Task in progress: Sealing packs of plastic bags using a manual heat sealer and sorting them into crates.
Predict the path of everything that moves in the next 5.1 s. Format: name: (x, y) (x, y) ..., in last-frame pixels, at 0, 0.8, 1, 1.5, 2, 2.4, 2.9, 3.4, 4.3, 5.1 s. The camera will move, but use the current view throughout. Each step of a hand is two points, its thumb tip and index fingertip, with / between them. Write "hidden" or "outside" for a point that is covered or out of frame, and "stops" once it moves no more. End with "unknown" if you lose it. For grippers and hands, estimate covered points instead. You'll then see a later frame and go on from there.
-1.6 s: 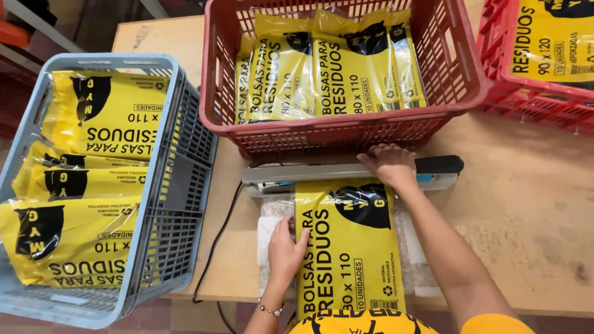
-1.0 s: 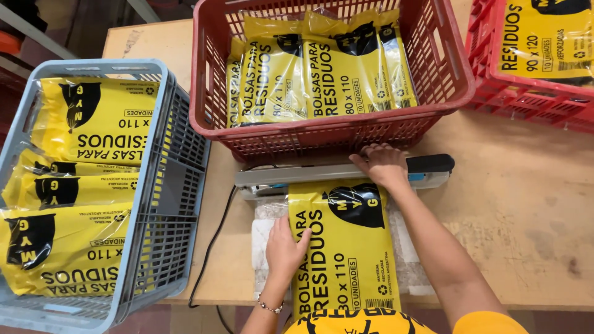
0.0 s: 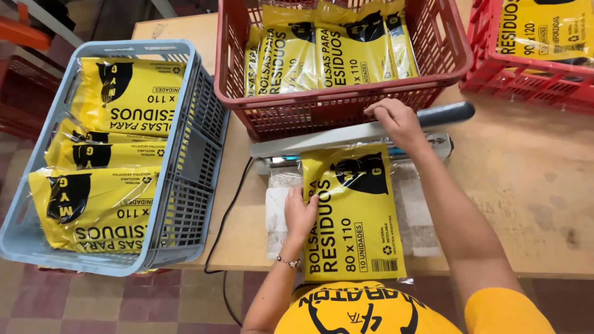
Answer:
yellow pack of garbage bags: (351, 213) (330, 22) outside (288, 57) stops
yellow pack of garbage bags: (96, 210) (96, 210) (96, 210) (124, 212) outside (241, 221) (346, 220) (351, 214) (350, 209) (349, 206)
left hand: (317, 196)/(310, 192) (181, 205)/(173, 197) (137, 182)/(139, 175) (91, 182)/(93, 184) (11, 187)/(29, 203) (206, 227)/(124, 247) (306, 173)/(310, 178) (302, 160)/(297, 160) (295, 162)/(291, 161) (388, 204)/(381, 171)
right hand: (375, 109)/(367, 112) (385, 36)/(393, 26) (348, 14)/(353, 13) (326, 93)/(327, 79) (149, 228)/(139, 178) (299, 205)/(302, 186) (390, 176)/(391, 173) (394, 156)/(399, 155) (390, 155)/(388, 146) (380, 139)/(379, 138)

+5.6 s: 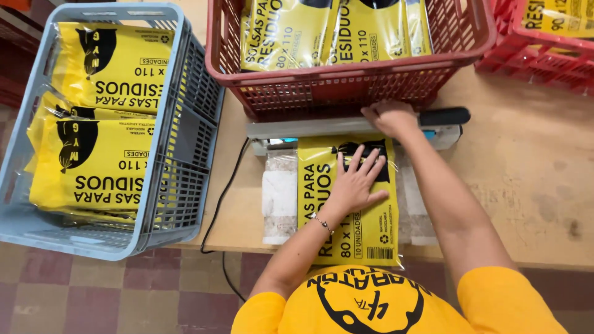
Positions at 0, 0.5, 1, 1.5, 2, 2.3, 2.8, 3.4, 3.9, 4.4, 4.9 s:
yellow pack of garbage bags: (347, 199) (351, 204) (350, 203) (349, 202) (349, 204) (350, 205) (345, 204) outside (289, 23) stops
yellow pack of garbage bags: (93, 165) (93, 165) (93, 165) (93, 165) (93, 165) (93, 165) (93, 165) (93, 165) (112, 164) (65, 154) (177, 180)
grey heat sealer arm with black handle: (358, 124) (359, 129) (360, 129) (359, 130) (359, 128) (360, 129) (375, 108) stops
left hand: (390, 193)/(384, 159) (342, 185)/(333, 161) (315, 181)/(295, 165) (316, 179)/(296, 163) (318, 181)/(297, 165) (319, 183)/(298, 165) (314, 195)/(311, 190) (150, 176)/(143, 169) (110, 130)/(122, 118) (29, 141)/(40, 138) (161, 223)/(146, 220)
right hand: (363, 109)/(373, 113) (361, 118)/(372, 117) (361, 121)/(372, 115) (360, 122)/(371, 115) (358, 121)/(372, 115) (365, 108)/(373, 103) (370, 181)/(393, 156) outside (355, 29)/(363, 9) (256, 163)/(251, 139) (270, 185)/(259, 170)

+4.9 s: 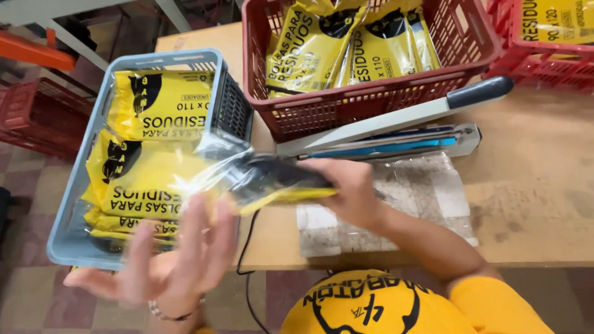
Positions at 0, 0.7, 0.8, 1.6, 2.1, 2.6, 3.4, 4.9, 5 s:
yellow pack of garbage bags: (232, 181) (377, 218) (378, 216) (376, 209) (376, 208) (377, 204) stops
grey heat sealer arm with black handle: (394, 119) (394, 119) (394, 119) (394, 119) (394, 119) (388, 121) (376, 142) stops
left hand: (229, 210)/(217, 206) (332, 171)/(333, 172) (331, 169)/(330, 169) (319, 161)/(313, 161) (408, 200)/(401, 169) (414, 201)/(404, 164) (335, 93)/(333, 86) (349, 160)/(344, 161) (344, 185)/(331, 186)
right hand: (311, 183)/(301, 169) (422, 160)/(420, 164) (418, 156)/(419, 157) (410, 145)/(412, 142) (409, 145)/(413, 142) (382, 106)/(392, 108) (379, 124)/(393, 128) stops

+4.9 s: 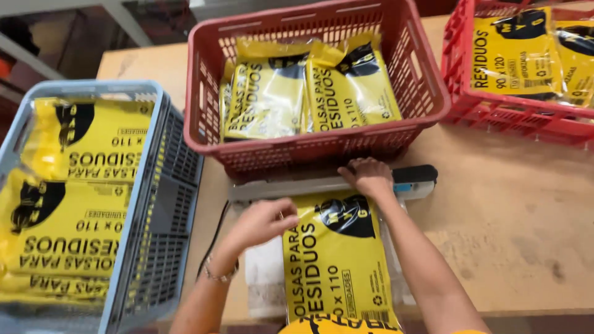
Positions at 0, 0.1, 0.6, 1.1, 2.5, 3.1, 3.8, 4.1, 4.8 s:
yellow pack of garbage bags: (336, 260) (335, 262) (339, 256) (311, 266) (262, 93) stops
yellow pack of garbage bags: (63, 223) (63, 223) (63, 223) (63, 223) (33, 221) (285, 253) (337, 254) (337, 253) (338, 249)
grey heat sealer arm with black handle: (334, 184) (333, 181) (347, 171) (351, 162) stops
left hand: (299, 218)/(295, 217) (296, 240)/(283, 237) (301, 239)/(294, 235) (262, 274)/(252, 272) outside (230, 250)/(221, 241) (281, 201)/(279, 202) (277, 202)/(275, 204) (313, 209)/(307, 205)
right hand: (340, 169)/(353, 167) (339, 168)/(353, 167) (366, 169)/(356, 165) (336, 265)/(341, 248) (286, 208)/(280, 199) (329, 217)/(330, 199) (375, 188)/(377, 185) (376, 187)/(379, 184) (369, 183)/(372, 179)

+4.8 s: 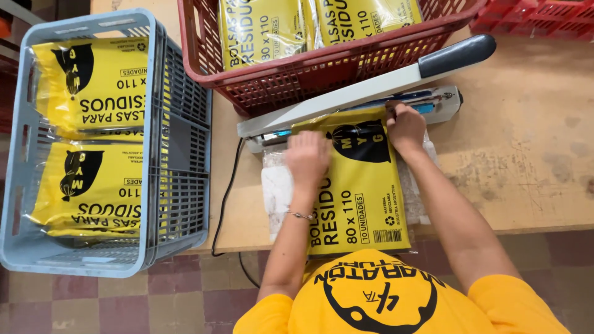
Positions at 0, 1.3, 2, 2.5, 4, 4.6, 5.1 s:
yellow pack of garbage bags: (355, 183) (347, 189) (352, 188) (348, 191) (319, 185) outside (265, 17)
yellow pack of garbage bags: (91, 85) (91, 85) (91, 85) (91, 85) (91, 85) (91, 85) (111, 73)
grey heat sealer arm with black handle: (366, 91) (351, 109) (350, 111) (345, 115) (364, 87) stops
left hand: (327, 143)/(321, 139) (366, 173)/(358, 146) (311, 173)/(304, 174) (319, 178)/(302, 180) (283, 205)/(273, 208) (121, 148)/(121, 149) (112, 99)/(116, 108)
right hand: (387, 113)/(390, 109) (350, 95)/(364, 93) (351, 98)/(363, 96) (348, 101)/(361, 98) (348, 187)/(352, 171) outside (400, 134)/(398, 124)

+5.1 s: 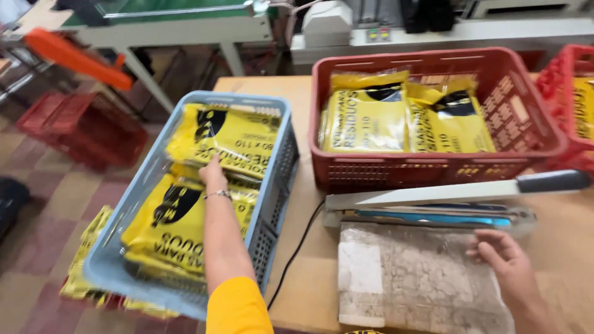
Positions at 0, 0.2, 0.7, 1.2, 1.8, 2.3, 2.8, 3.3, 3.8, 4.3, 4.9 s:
yellow pack of garbage bags: (226, 137) (224, 137) (365, 143) (442, 292) (426, 282) (424, 282) (425, 282) (429, 283) (433, 281) (437, 273) (435, 278)
grey heat sealer arm with black handle: (457, 191) (457, 191) (457, 191) (457, 191) (457, 191) (457, 191) (455, 197) (430, 207) (425, 211) stops
left hand: (217, 156)/(215, 163) (207, 140)/(207, 143) (303, 193)/(295, 195) (374, 239)/(377, 239) (364, 227)/(361, 223) (361, 223)/(357, 223) (360, 225)/(358, 223) (363, 223)/(360, 222) (382, 246)/(365, 238) (397, 253)/(372, 247) (401, 264)/(372, 248)
right hand: (480, 243)/(477, 233) (464, 257)/(459, 250) (436, 226)/(437, 185) (468, 261)/(469, 252) (459, 225)/(464, 223) (456, 224)/(455, 221) (442, 187)/(446, 190) (429, 195)/(436, 201) (424, 201)/(430, 201) stops

